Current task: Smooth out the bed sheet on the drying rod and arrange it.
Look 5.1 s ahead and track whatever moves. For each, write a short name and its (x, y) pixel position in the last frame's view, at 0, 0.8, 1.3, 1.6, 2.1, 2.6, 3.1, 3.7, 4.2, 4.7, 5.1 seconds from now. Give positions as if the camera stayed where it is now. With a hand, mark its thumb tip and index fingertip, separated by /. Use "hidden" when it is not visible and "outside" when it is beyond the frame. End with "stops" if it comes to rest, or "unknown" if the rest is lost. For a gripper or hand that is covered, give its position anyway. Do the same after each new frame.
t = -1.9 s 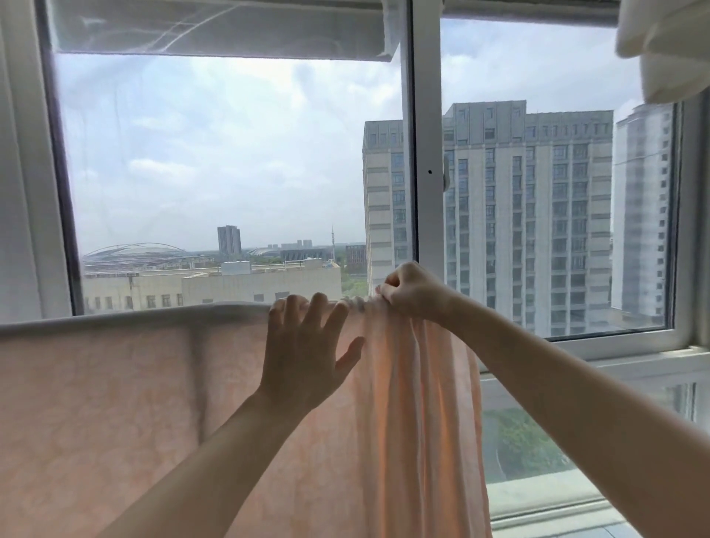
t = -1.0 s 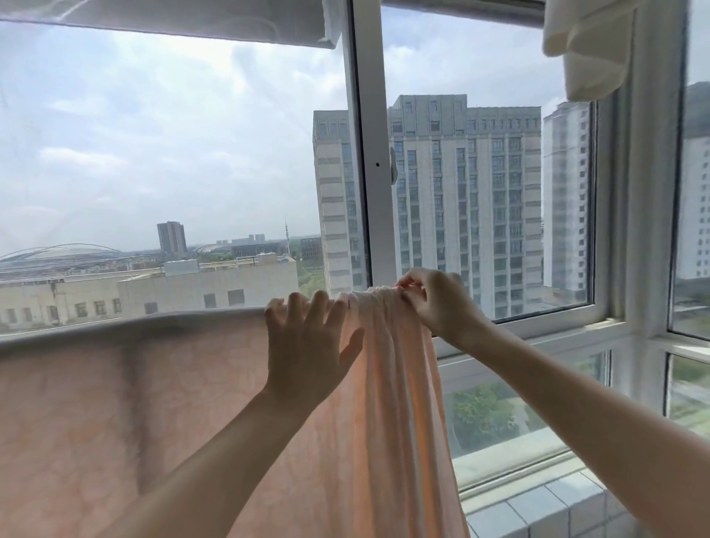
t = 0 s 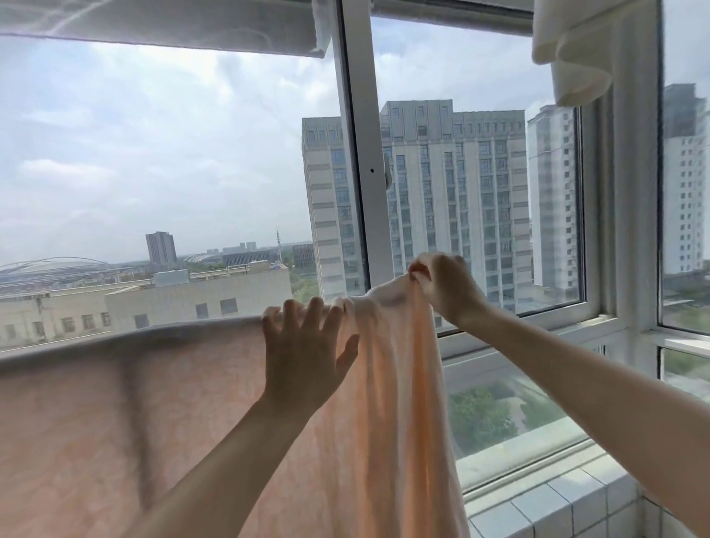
pink patterned bed sheet: (100, 444) (101, 447) (91, 450) (64, 453) (34, 439) (172, 503) outside outside outside outside outside
left hand: (351, 334)/(330, 308) (349, 333)/(327, 307) (328, 314)/(320, 311) (302, 303)/(304, 307) (298, 290)/(297, 299) (225, 319)/(214, 330) (58, 361)/(64, 351) (39, 325)/(45, 329) (46, 363)/(42, 364) (27, 356)/(18, 368) outside
right hand: (415, 270)/(409, 270) (402, 272)/(398, 273) (396, 288)/(391, 288) (391, 303)/(384, 292) (395, 287)/(379, 286) (269, 321)/(266, 315) (187, 333)/(190, 329) (181, 299)/(184, 303) (108, 366)/(112, 346) (66, 352)/(74, 359) (74, 386)/(73, 377)

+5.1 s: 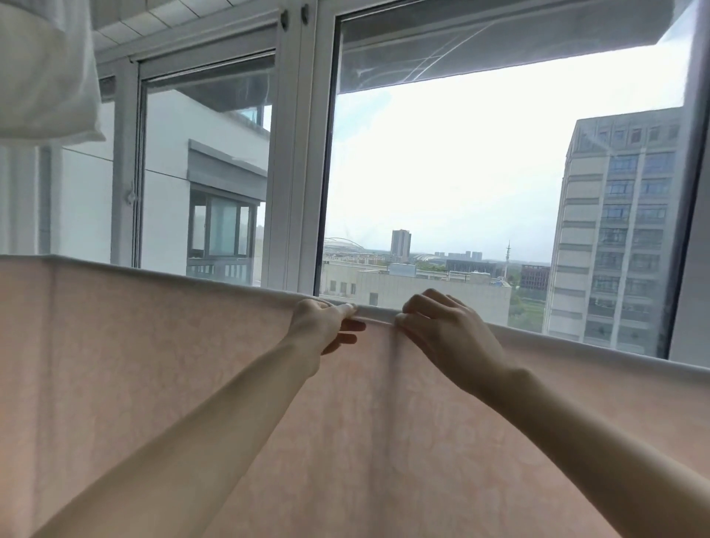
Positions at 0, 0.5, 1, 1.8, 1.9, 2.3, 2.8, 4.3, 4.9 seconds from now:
pink patterned bed sheet: (322, 438) (310, 421) (292, 407) (265, 397) (266, 396) (260, 377) (258, 378) (247, 369) (228, 368)
left hand: (353, 301)/(355, 312) (347, 300)/(352, 314) (303, 316)/(310, 292) (290, 307)/(289, 306) (290, 306)/(289, 303) (275, 303)/(278, 291) (236, 297)/(240, 293) (226, 292)/(226, 283) (195, 291)/(196, 291)
right hand: (401, 332)/(400, 326) (343, 321)/(335, 273) (381, 325)/(347, 290) (311, 324)/(315, 281) (299, 314)/(308, 273) (317, 318)/(306, 284) (305, 308)/(305, 283) (261, 293)/(242, 262) (257, 302)/(248, 274)

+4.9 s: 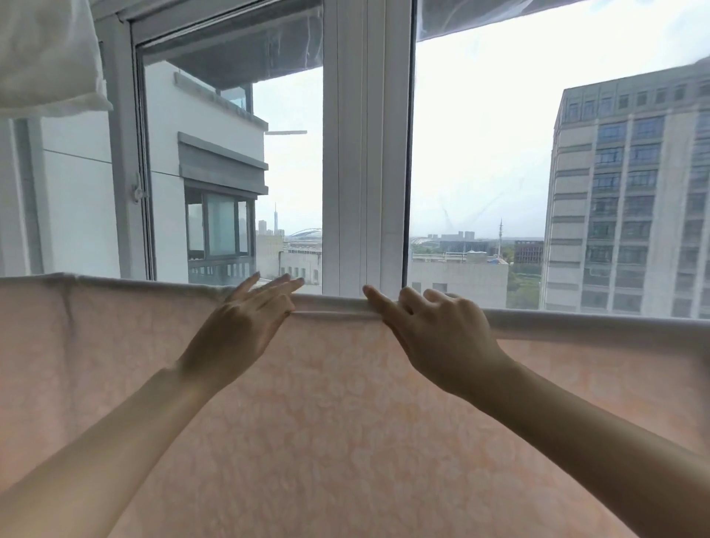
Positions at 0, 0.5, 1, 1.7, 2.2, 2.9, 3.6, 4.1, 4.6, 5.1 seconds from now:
pink patterned bed sheet: (372, 438) (353, 427) (320, 424) (324, 421) (304, 425) (261, 414) (265, 410) (250, 409) (243, 405) (215, 398)
left hand: (291, 316)/(290, 315) (290, 313)/(290, 304) (285, 308)/(283, 300) (215, 307)/(230, 298) (222, 305)/(221, 310) (222, 309)/(222, 298) (185, 295)/(191, 289) (173, 311)/(170, 315) (180, 308)/(180, 307) (141, 294)/(149, 283)
right hand: (391, 326)/(374, 283) (360, 329)/(360, 286) (321, 318)/(307, 282) (323, 318)/(305, 281) (303, 318)/(282, 279) (242, 300)/(224, 262) (261, 313)/(236, 276) (247, 320)/(227, 281) (224, 319)/(214, 272) (204, 303)/(198, 274)

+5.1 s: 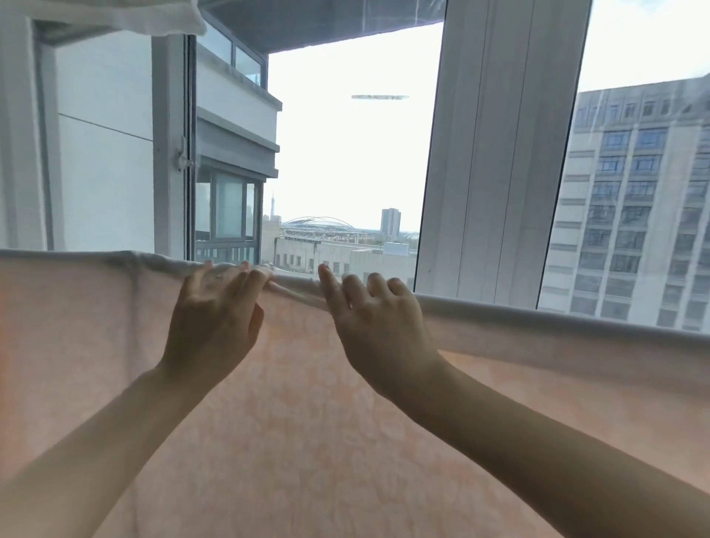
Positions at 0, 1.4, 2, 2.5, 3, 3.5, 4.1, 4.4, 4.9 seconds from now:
pink patterned bed sheet: (377, 449) (302, 419) (257, 413) (243, 426) (231, 420) (210, 404) (224, 386) (213, 382) (185, 382)
left hand: (256, 290)/(262, 275) (226, 294)/(226, 285) (178, 281)/(185, 268) (169, 292)/(176, 282) (168, 285)/(173, 273) (152, 289)/(153, 276) (139, 269)/(140, 262) (128, 296)/(133, 293) (131, 282)/(134, 274)
right hand: (354, 310)/(336, 268) (264, 305)/(259, 257) (275, 313)/(245, 260) (269, 316)/(238, 264) (230, 303)/(225, 262) (225, 296)/(201, 257) (212, 293)/(194, 261) (211, 288)/(194, 264) (188, 300)/(178, 261)

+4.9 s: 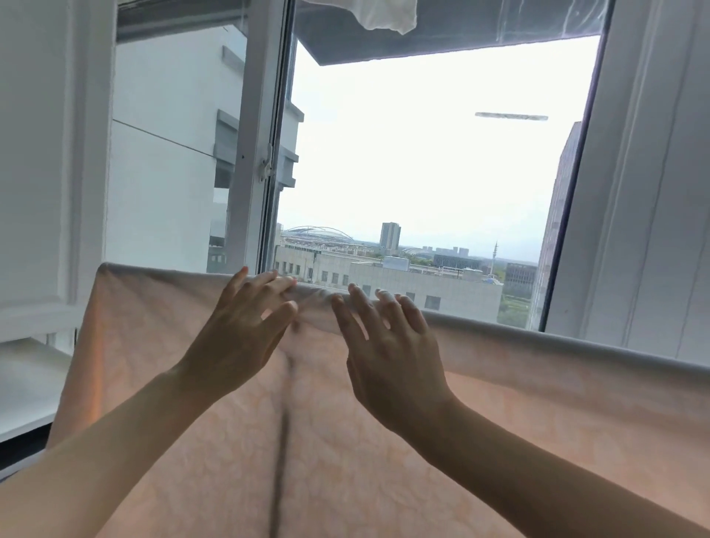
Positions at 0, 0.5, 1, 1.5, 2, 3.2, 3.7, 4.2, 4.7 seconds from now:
pink patterned bed sheet: (372, 455) (303, 441) (313, 448) (280, 446) (272, 456) (248, 419) (237, 407) (221, 393) (201, 380)
left hand: (286, 317)/(290, 308) (281, 311)/(286, 298) (251, 280)/(260, 286) (209, 275)/(208, 278) (217, 304)/(218, 296) (146, 288)/(147, 282) (144, 297)/(149, 297) (154, 296)/(155, 288) (127, 279)/(137, 282)
right hand: (358, 344)/(352, 296) (314, 300)/(309, 272) (316, 320)/(302, 280) (310, 321)/(291, 275) (299, 337)/(282, 284) (263, 313)/(240, 273) (256, 315)/(230, 273) (171, 317)/(190, 272) (188, 297)/(173, 266)

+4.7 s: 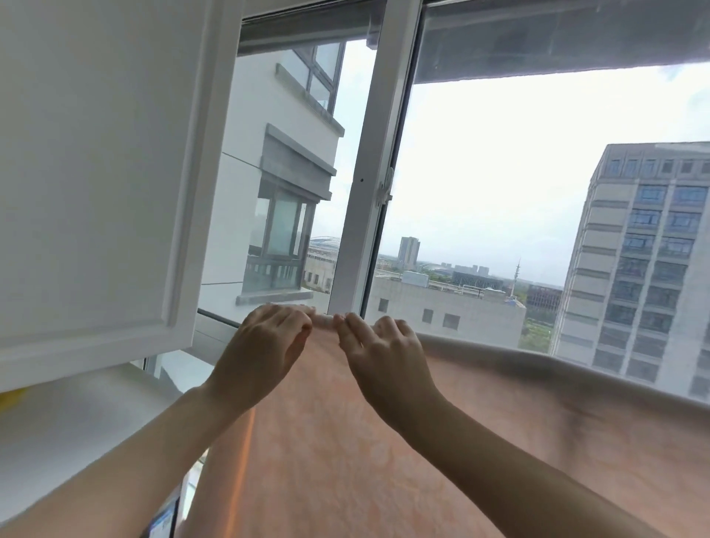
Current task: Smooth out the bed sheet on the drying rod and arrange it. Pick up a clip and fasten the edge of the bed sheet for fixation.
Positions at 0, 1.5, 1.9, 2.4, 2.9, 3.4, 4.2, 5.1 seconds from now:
pink patterned bed sheet: (405, 466) (366, 487) (375, 513) (367, 495) (349, 491) (360, 460) outside hidden
left hand: (309, 329)/(308, 329) (237, 299)/(248, 299) (258, 346)/(250, 358) (235, 338)/(220, 348) (223, 357)/(217, 362) (133, 477)/(128, 479) outside outside
right hand: (363, 350)/(350, 313) (308, 331)/(294, 302) (305, 341)/(294, 311) (310, 327)/(304, 317) (275, 325)/(272, 312) (201, 414)/(203, 403) outside outside

